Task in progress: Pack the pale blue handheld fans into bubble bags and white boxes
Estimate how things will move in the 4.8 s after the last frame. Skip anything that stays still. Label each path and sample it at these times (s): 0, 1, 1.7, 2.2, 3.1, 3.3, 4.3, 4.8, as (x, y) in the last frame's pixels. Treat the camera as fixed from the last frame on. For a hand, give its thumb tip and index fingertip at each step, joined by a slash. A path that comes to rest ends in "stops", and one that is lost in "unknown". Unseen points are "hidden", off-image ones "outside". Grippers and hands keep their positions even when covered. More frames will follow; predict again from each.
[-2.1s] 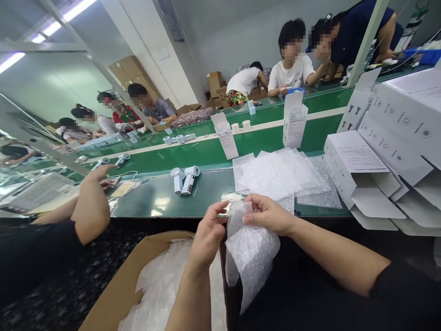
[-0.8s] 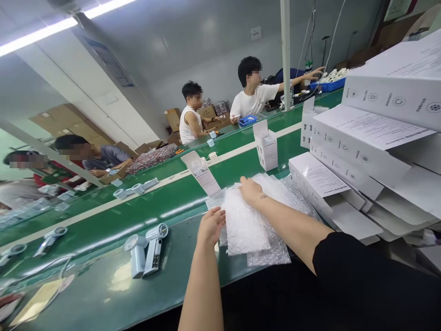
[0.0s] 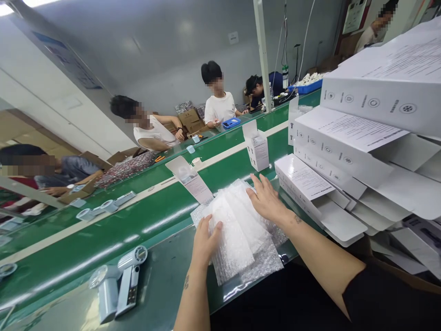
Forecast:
bunch of bubble bags: (236, 230) (242, 241) stops
pale blue handheld fan: (130, 279) (140, 265) (254, 236) (241, 250) (247, 249) (243, 249) (195, 249) (164, 249)
clear bubble bag: hidden hidden hidden hidden (182, 263) (201, 240) (158, 288) outside
left hand: (220, 223)/(214, 215) (153, 273)/(145, 289) (225, 269)/(229, 268) (218, 253)/(216, 256) (215, 262)/(219, 259) (209, 263)/(212, 257) (160, 238)/(150, 229) unknown
right hand: (245, 190)/(250, 177) (226, 236)/(222, 216) (248, 227)/(243, 225) (243, 248)/(228, 247) (240, 247)/(232, 232) (239, 244)/(232, 230) unknown

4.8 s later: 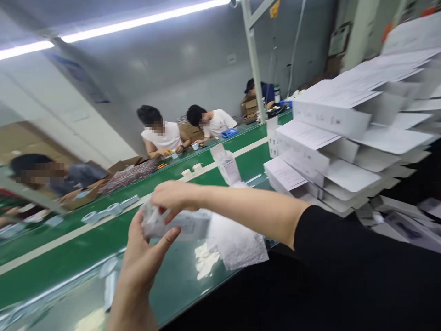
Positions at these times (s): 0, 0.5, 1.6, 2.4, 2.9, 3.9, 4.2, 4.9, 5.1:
pale blue handheld fan: (176, 223) (153, 232) (150, 182) hidden hidden hidden hidden hidden hidden
pale blue handheld fan: (110, 279) (110, 279) (110, 279) (118, 274) (139, 246) (250, 245) (253, 243) (232, 227) (212, 203)
clear bubble bag: (178, 223) (150, 233) (146, 176) (176, 179) stops
white product box: (284, 177) (286, 178) (175, 197) (176, 190) (202, 177) stops
clear bubble bag: hidden hidden hidden hidden hidden (216, 223) (211, 214) (201, 228) (202, 210)
right hand: (149, 203)/(152, 204) (293, 197)/(293, 190) (178, 185)/(175, 193) (177, 174)/(172, 178) (184, 209)/(190, 209) (242, 241)/(241, 240) (243, 234)/(242, 231) (224, 219)/(225, 221) (212, 202)/(209, 200)

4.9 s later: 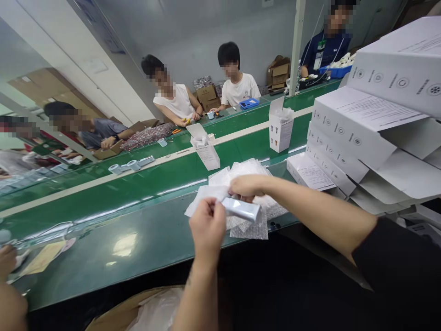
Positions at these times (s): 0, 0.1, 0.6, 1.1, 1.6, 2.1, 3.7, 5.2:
pale blue handheld fan: (238, 207) (220, 178) (179, 171) (146, 190) outside (36, 203) hidden hidden
clear bubble bag: (205, 200) (208, 183) (182, 170) (154, 187) (33, 201) (79, 201) (151, 163) hidden
white product box: (334, 165) (334, 165) (334, 165) (351, 138) (178, 196) (172, 217) (157, 171) (121, 203)
left hand: (220, 204)/(220, 203) (201, 183)/(199, 182) (171, 167)/(164, 163) (163, 193)/(153, 188) (73, 202)/(47, 193) (80, 210)/(71, 194) (27, 235)/(48, 242) outside
right hand: (229, 196)/(230, 198) (219, 176)/(216, 174) (152, 136)/(153, 140) (366, 155)/(376, 147) (194, 182)/(190, 193) (178, 198)/(165, 203) (158, 176)/(158, 161) (162, 242)/(170, 238)

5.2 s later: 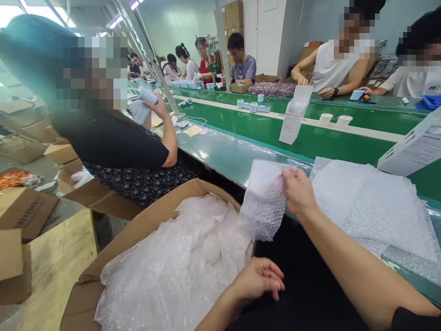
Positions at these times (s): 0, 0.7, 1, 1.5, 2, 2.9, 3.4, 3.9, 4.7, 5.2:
bunch of bubble bags: (263, 200) (287, 209) (285, 241) (291, 225) (291, 228) (296, 254) (331, 255) (412, 192) outside outside
pale blue handheld fan: hidden hidden hidden hidden hidden (249, 156) (249, 156) (249, 156) (249, 156) (256, 147)
left hand: (280, 284)/(277, 275) (226, 211)/(228, 211) (236, 221)/(235, 214) (259, 259)/(270, 259) (244, 233)/(239, 230) (282, 280)/(320, 316) (277, 202)/(267, 199) unknown
right hand: (284, 170)/(284, 173) (285, 196)/(279, 194) (271, 187)/(264, 216) (280, 193)/(279, 185) (296, 199)/(291, 195) (278, 214)/(279, 209) (287, 211)/(297, 210) (357, 165)/(360, 150) (386, 158)/(392, 162) (366, 163)/(363, 153)

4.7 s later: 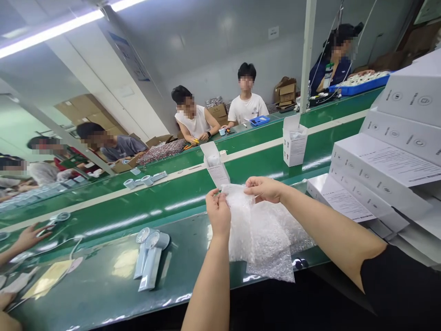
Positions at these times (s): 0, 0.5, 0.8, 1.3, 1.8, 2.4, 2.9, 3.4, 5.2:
pale blue handheld fan: (153, 259) (158, 243) (157, 255) (242, 207) (273, 265) (275, 256) (244, 242) (187, 213) (204, 261)
clear bubble bag: hidden hidden hidden hidden (245, 217) (232, 228) (210, 245) (179, 209) (203, 258)
left hand: (224, 194)/(219, 191) (167, 240)/(159, 244) (163, 266)/(154, 278) (243, 237)/(243, 231) (237, 237)/(242, 235) (232, 259)/(236, 256) (222, 240)/(225, 234) (152, 198)/(153, 195) (257, 245)/(257, 248)
right hand: (241, 195)/(249, 189) (240, 198)/(235, 191) (241, 250)/(233, 220) (241, 202)/(237, 203) (277, 263)/(264, 225) (265, 247)/(260, 233) (234, 235)/(233, 235) (172, 173)/(171, 172) unknown

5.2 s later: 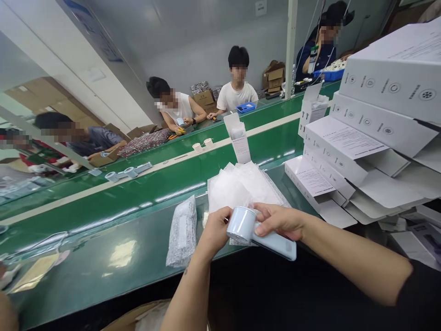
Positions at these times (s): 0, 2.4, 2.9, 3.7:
pale blue handheld fan: hidden (182, 180) (164, 178) (135, 175)
clear bubble bag: (229, 195) (181, 173) (162, 174) (128, 174)
white product box: (389, 78) (389, 78) (412, 84) (195, 215)

